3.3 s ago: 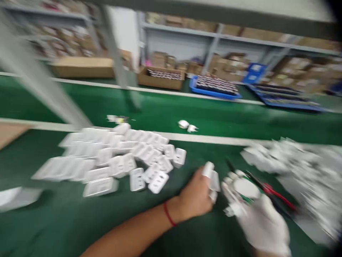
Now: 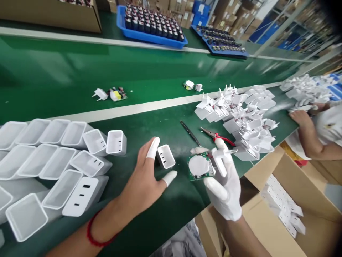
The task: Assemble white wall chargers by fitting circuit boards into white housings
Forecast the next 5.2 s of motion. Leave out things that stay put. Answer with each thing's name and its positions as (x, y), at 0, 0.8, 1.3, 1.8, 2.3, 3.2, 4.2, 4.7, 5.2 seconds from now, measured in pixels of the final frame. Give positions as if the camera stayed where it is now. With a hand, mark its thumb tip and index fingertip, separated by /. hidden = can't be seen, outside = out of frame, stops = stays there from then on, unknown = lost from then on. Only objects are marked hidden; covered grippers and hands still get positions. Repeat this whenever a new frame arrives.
white charger housing: (166, 156) (167, 170) (167, 169) (167, 169) (168, 170) (165, 164) (168, 164) (170, 163) (175, 162)
green circuit board with plug cap: (200, 166) (195, 165) (175, 166) (173, 166) (170, 166) (168, 152) (173, 154) stops
left hand: (169, 170)/(159, 140) (166, 188)/(167, 157) (167, 178)/(171, 155) (166, 177)/(170, 154) (165, 177)/(170, 155) (161, 174)/(167, 158) (152, 165)/(161, 150) (151, 164)/(161, 158) (152, 163)/(161, 155)
right hand: (206, 178)/(218, 141) (202, 174)/(217, 139) (182, 181)/(197, 142) (178, 182)/(190, 143) (179, 181)/(185, 146) (167, 170)/(163, 154) (178, 172)/(175, 159) (177, 157)/(174, 148) (199, 149)/(187, 141)

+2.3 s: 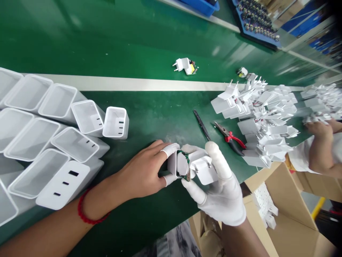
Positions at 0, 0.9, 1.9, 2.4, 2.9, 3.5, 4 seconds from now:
white charger housing: (174, 164) (173, 158) (178, 159) (179, 158) (184, 156) (210, 150) (201, 120)
green circuit board with plug cap: (183, 164) (180, 145) (185, 148) (182, 147) (184, 146) (207, 131) (217, 103)
left hand: (169, 171)/(178, 148) (164, 167)/(175, 150) (157, 156)/(170, 141) (156, 155)/(168, 150) (157, 154)/(169, 146) (159, 154)/(170, 143) (160, 150)/(169, 143)
right hand: (189, 181)/(214, 145) (173, 165)/(177, 148) (185, 168)/(191, 157) (189, 153)/(186, 141) (218, 148)/(201, 135) (220, 140)/(206, 137) (204, 118)/(203, 105)

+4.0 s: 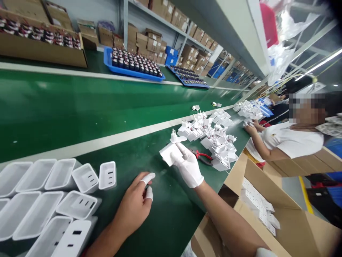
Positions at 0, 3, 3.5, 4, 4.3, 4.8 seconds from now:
white charger housing: (107, 176) (107, 176) (107, 176) (109, 173) (152, 178) (159, 184)
green circuit board with plug cap: hidden hidden hidden hidden (199, 174) (189, 181)

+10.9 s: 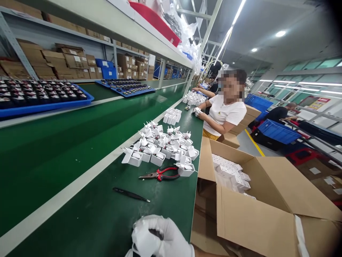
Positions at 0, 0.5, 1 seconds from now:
white charger housing: (146, 244) (143, 247) (159, 254)
green circuit board with plug cap: (140, 232) (138, 235) (157, 222)
right hand: (139, 249)/(134, 241) (137, 246)/(131, 236) (158, 253)/(149, 220)

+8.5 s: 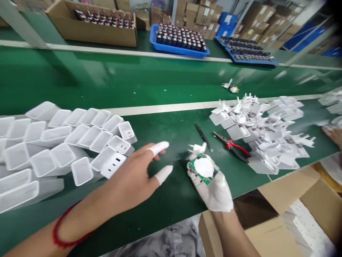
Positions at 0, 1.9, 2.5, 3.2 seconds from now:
green circuit board with plug cap: (204, 168) (234, 174) (209, 166) (198, 163)
white charger housing: (113, 165) hidden (195, 164) (191, 163)
right hand: (221, 173)/(203, 157) (256, 184)/(261, 154) (210, 180)/(250, 145) (195, 177)/(224, 143)

